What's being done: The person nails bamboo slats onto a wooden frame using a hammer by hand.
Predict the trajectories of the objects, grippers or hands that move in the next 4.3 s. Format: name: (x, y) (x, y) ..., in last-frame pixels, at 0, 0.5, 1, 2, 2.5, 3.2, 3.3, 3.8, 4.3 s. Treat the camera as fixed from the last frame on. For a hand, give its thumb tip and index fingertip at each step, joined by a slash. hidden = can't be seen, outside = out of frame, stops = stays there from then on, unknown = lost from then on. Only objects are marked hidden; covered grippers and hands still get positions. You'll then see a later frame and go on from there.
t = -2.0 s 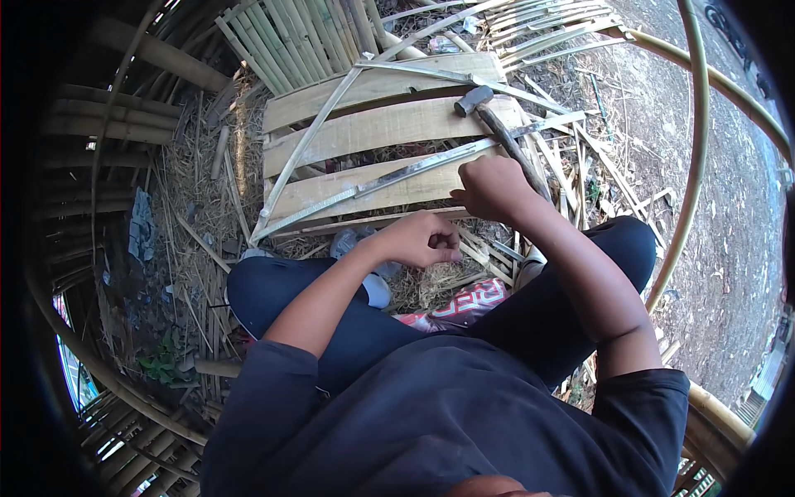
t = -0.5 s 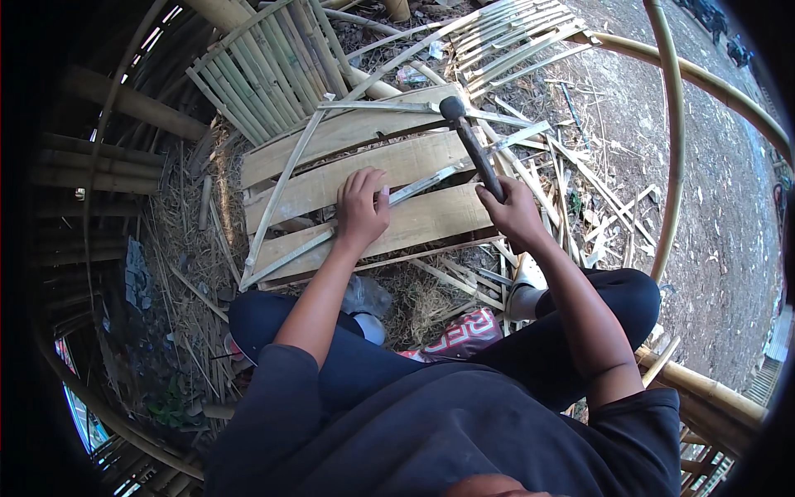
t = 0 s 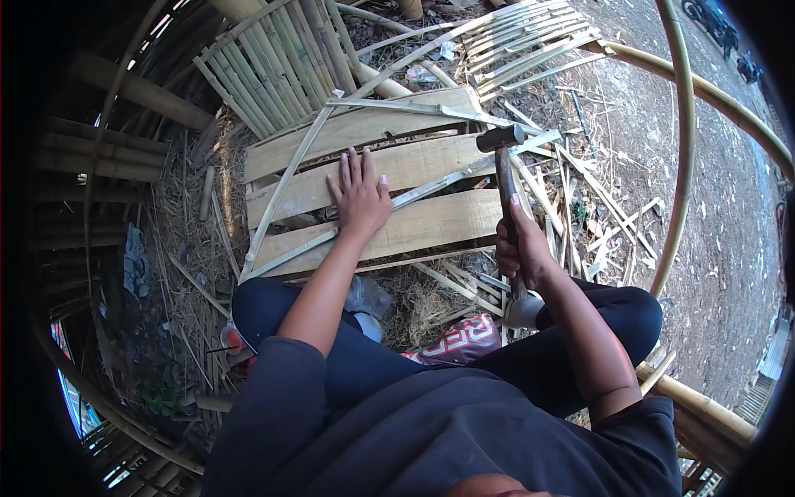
hammer with wooden handle: (504, 184) (483, 203) (481, 198) (475, 206) (470, 213) (465, 220) (466, 220) (478, 224) (470, 216)
right hand: (508, 200)/(506, 236) (496, 219)/(487, 260) (497, 211)/(485, 250) (489, 213)/(480, 248) (484, 218)/(482, 252) (471, 248)/(486, 263) (472, 246)/(488, 264) (479, 242)/(495, 265) (479, 237)/(491, 267)

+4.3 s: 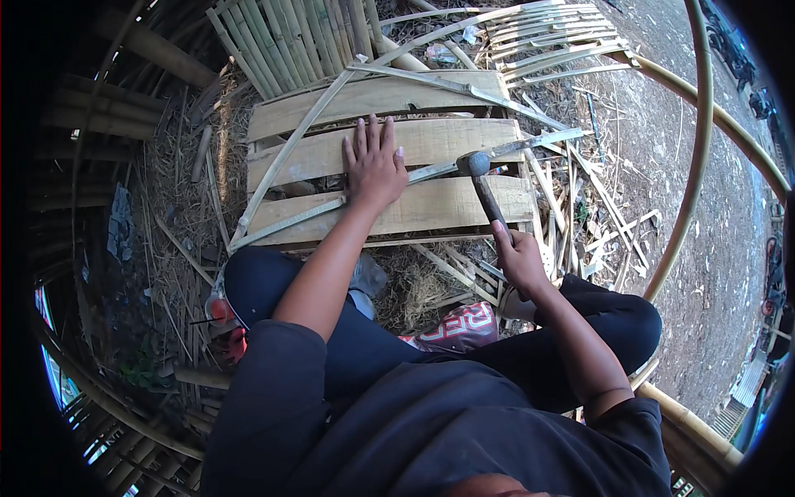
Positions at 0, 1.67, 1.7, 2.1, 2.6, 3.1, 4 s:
hammer with wooden handle: (488, 201) (480, 203) (477, 206) (472, 211) (454, 239) (492, 239) (549, 179)
right hand: (495, 224)/(502, 256) (490, 233)/(512, 246) (492, 236)/(513, 248) (485, 243)/(510, 250) (478, 258)/(505, 257) (495, 253)/(500, 259) (532, 205)/(519, 227)

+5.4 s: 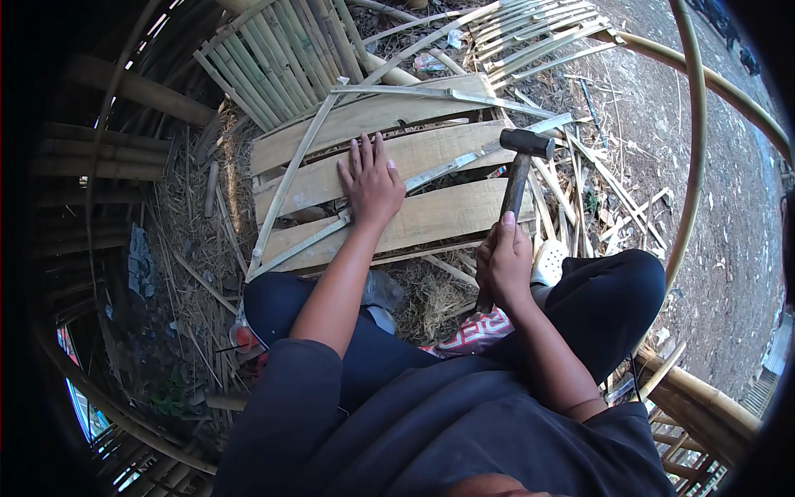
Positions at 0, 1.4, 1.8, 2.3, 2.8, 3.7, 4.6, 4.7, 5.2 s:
hammer with wooden handle: (515, 189) (479, 221) (467, 226) (474, 217) (516, 180) (521, 115) (454, 179) (454, 181) (484, 152)
triangular bamboo slat frame: (419, 180) (420, 178) (421, 177) (422, 175) (431, 170) (422, 141) (426, 141) (425, 140) (415, 148)
right hand: (503, 215)/(490, 243) (480, 246)/(494, 247) (467, 254)/(483, 252) (470, 252)/(487, 252) (513, 218)/(519, 234) (526, 153)/(538, 169) (481, 198)/(508, 196) (478, 202)/(506, 196) (493, 173)/(498, 208)

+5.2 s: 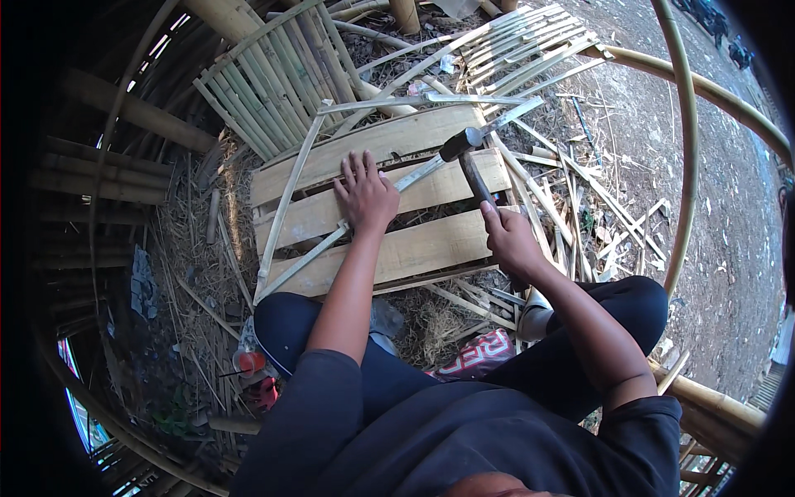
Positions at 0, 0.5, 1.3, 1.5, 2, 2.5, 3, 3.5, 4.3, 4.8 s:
hammer with wooden handle: (476, 181) (471, 187) (510, 119) (495, 123) (459, 195) (474, 185) (469, 205) (464, 179) (470, 164) (475, 171)
triangular bamboo slat frame: (410, 178) (413, 178) (413, 177) (409, 179) (402, 182) (399, 183) (396, 184) (394, 185) hidden hidden
right hand: (485, 202)/(492, 236) (478, 206)/(480, 237) (534, 146)/(553, 154) (533, 139)/(548, 142) (483, 197)/(508, 169) (498, 188)/(522, 172) (489, 206)/(508, 178) (485, 191)/(506, 166) (495, 178)/(513, 153) (496, 173)/(513, 150)

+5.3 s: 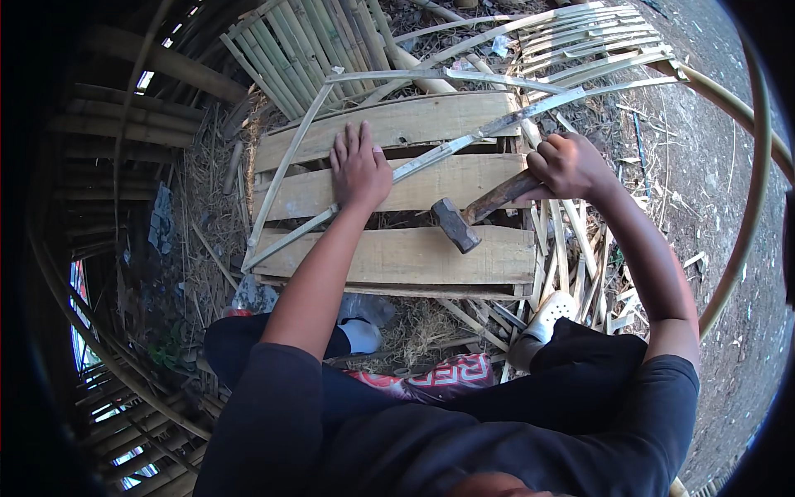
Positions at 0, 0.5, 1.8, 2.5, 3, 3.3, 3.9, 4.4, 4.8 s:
hammer with wooden handle: (494, 199) (493, 148) (468, 252) (468, 252) (468, 252) (468, 252) (468, 252) (465, 229) (466, 217)
triangular bamboo slat frame: (409, 168) (412, 162) (423, 142) (413, 143) (438, 148) (433, 149) (424, 151) stops
left hand: (375, 148)/(362, 122) (377, 145)/(364, 119) (386, 139)/(376, 115) (388, 138)/(380, 114) (392, 146)/(383, 118) unknown
right hand: (519, 193)/(545, 160) (515, 166)/(551, 158) (262, 486)/(241, 450) outside outside outside unknown

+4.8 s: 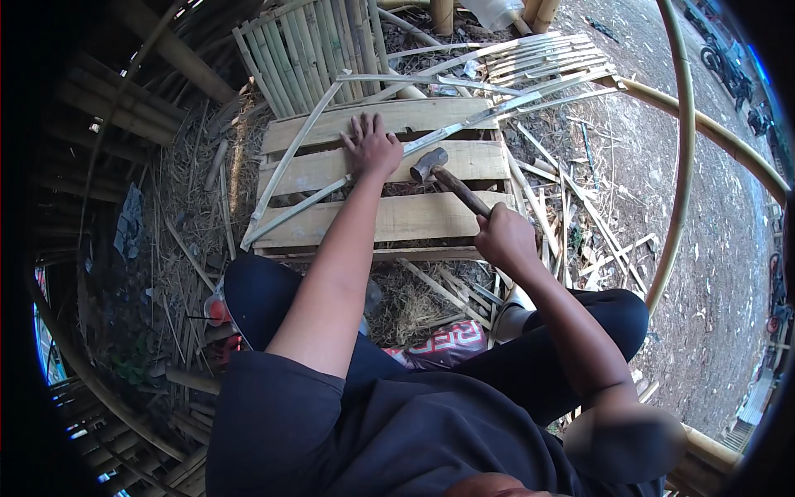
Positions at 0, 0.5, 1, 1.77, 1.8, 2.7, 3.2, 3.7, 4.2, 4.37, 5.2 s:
hammer with wooden handle: (461, 190) (469, 156) (479, 114) (489, 128) (490, 126) (513, 96) (470, 160) (477, 140) (470, 144) (475, 127) (466, 143)
right hand: (484, 221)/(500, 227) (475, 181)/(490, 213) (479, 156)/(487, 195) (486, 155)/(486, 191) (486, 155)/(486, 190) (508, 134)/(504, 176) (480, 185)/(502, 214) (488, 165)/(509, 197) (484, 169)/(507, 192) (492, 158)/(511, 181) (487, 168)/(513, 191)

